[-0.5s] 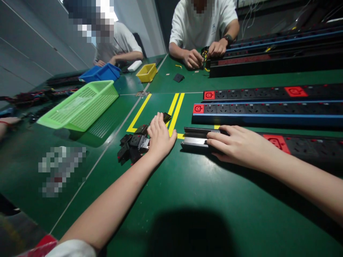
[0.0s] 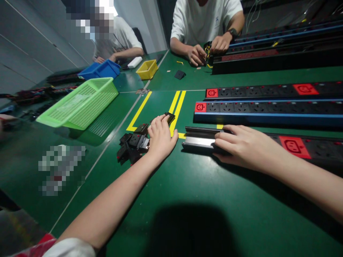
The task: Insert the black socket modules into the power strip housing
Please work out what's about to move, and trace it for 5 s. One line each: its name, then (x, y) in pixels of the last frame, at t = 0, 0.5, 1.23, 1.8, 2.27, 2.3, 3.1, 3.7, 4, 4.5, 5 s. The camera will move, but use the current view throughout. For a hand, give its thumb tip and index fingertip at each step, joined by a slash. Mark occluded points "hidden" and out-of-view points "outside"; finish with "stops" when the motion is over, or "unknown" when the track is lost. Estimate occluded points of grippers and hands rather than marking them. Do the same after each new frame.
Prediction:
black socket module: (169, 118) (175, 127) (174, 128) (172, 129) (176, 132) (177, 133) (180, 135) (187, 135) (191, 136) (213, 138) (223, 140)
left hand: (175, 131)/(170, 117) (178, 133)/(172, 125) (180, 131)/(173, 122) (169, 126)/(170, 117) (172, 123)/(176, 125) (172, 123)/(176, 125) (178, 124)/(181, 128) (181, 129)/(177, 133) (188, 131)/(181, 137) (202, 143)/(203, 138) (205, 150)/(211, 139)
right hand: (218, 152)/(220, 148) (216, 150)/(223, 148) (216, 151)/(223, 147) (216, 151)/(222, 147) (216, 151)/(222, 147) (216, 151)/(222, 147) (217, 151)/(222, 146) (217, 151)/(222, 146) (217, 151)/(221, 140) (217, 152)/(225, 126) (218, 153)/(219, 129)

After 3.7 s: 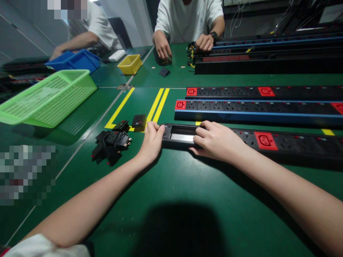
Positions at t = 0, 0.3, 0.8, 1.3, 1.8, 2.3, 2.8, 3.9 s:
black socket module: (167, 132) (170, 132) (189, 133) (197, 135) (197, 136) hidden hidden hidden
left hand: (161, 126)/(157, 130) (168, 128)/(161, 134) (179, 139)/(182, 134) (182, 146)/(188, 135) (166, 126)/(171, 127) (164, 125)/(169, 127) (165, 126)/(169, 128) (151, 127)/(149, 115)
right hand: (193, 146)/(198, 141) (193, 146)/(197, 136) (193, 147)/(200, 123) (194, 147)/(195, 126) (196, 147)/(192, 130) (196, 148)/(188, 131) (197, 147)/(190, 140) (194, 146)/(201, 140)

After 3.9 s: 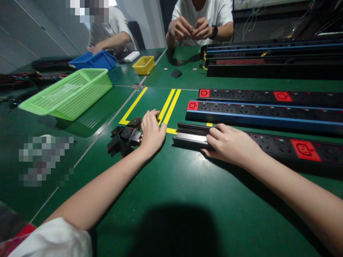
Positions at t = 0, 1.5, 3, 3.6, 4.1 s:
black socket module: (156, 118) (170, 127) (192, 133) (209, 139) (212, 138)
left hand: (163, 125)/(161, 113) (170, 122)/(171, 122) (183, 130)/(182, 132) (191, 152)/(201, 137) (189, 146)/(195, 136)
right hand: (206, 146)/(212, 141) (205, 147)/(212, 142) (207, 146)/(210, 132) (208, 148)/(202, 127) (209, 148)/(204, 126)

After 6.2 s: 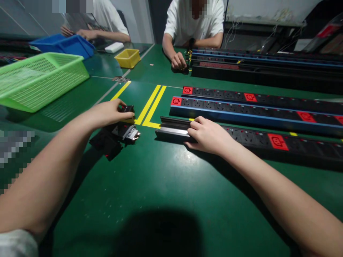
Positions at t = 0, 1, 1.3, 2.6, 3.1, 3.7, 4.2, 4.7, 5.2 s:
black socket module: (127, 113) (154, 122) (154, 124) (159, 123) (162, 124) (176, 126) (192, 130) (193, 130) hidden
left hand: (134, 113)/(126, 106) (151, 115)/(155, 112) (151, 115)/(155, 114) (159, 120)/(160, 114) (164, 122)/(162, 114) (168, 129)/(167, 122) (177, 145)/(185, 132) (163, 126)/(168, 118) (128, 138)/(125, 123)
right hand: (188, 141)/(192, 136) (188, 141)/(193, 137) (188, 141)/(194, 137) (189, 140)/(192, 134) (188, 140)/(186, 115) (189, 140)/(188, 111) (190, 141)/(186, 114) (190, 141)/(185, 117) (189, 142)/(181, 131)

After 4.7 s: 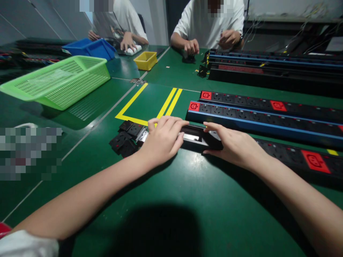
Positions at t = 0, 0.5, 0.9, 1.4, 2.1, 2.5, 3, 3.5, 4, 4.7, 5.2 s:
black socket module: (142, 136) (142, 136) (144, 135) (145, 135) (164, 129) (168, 130) (171, 124) (172, 131) (173, 129) (176, 130) (184, 132)
left hand: (182, 134)/(187, 124) (145, 142)/(142, 126) (141, 143)/(143, 128) (142, 138)/(144, 129) (158, 131)/(159, 127) (168, 137)/(165, 130) (178, 125)/(173, 114) (174, 122)/(173, 115) (173, 119)/(175, 121) (174, 124)/(174, 118) (182, 130)/(177, 123)
right hand: (208, 150)/(205, 125) (207, 151)/(199, 139) (205, 149)/(209, 142) (204, 149)/(211, 145) stops

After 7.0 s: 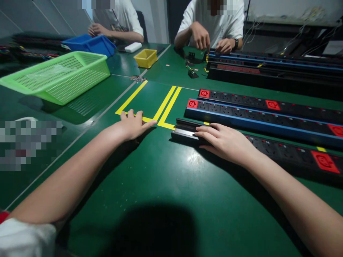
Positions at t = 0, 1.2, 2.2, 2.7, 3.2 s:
black socket module: hidden (155, 125) (169, 126) (169, 126) (175, 126)
left hand: (155, 121)/(142, 113) (148, 123)/(163, 122) (166, 116)/(168, 117) (169, 118)/(169, 117) (172, 119)/(174, 118)
right hand: (203, 146)/(196, 134) (201, 145)/(208, 140) stops

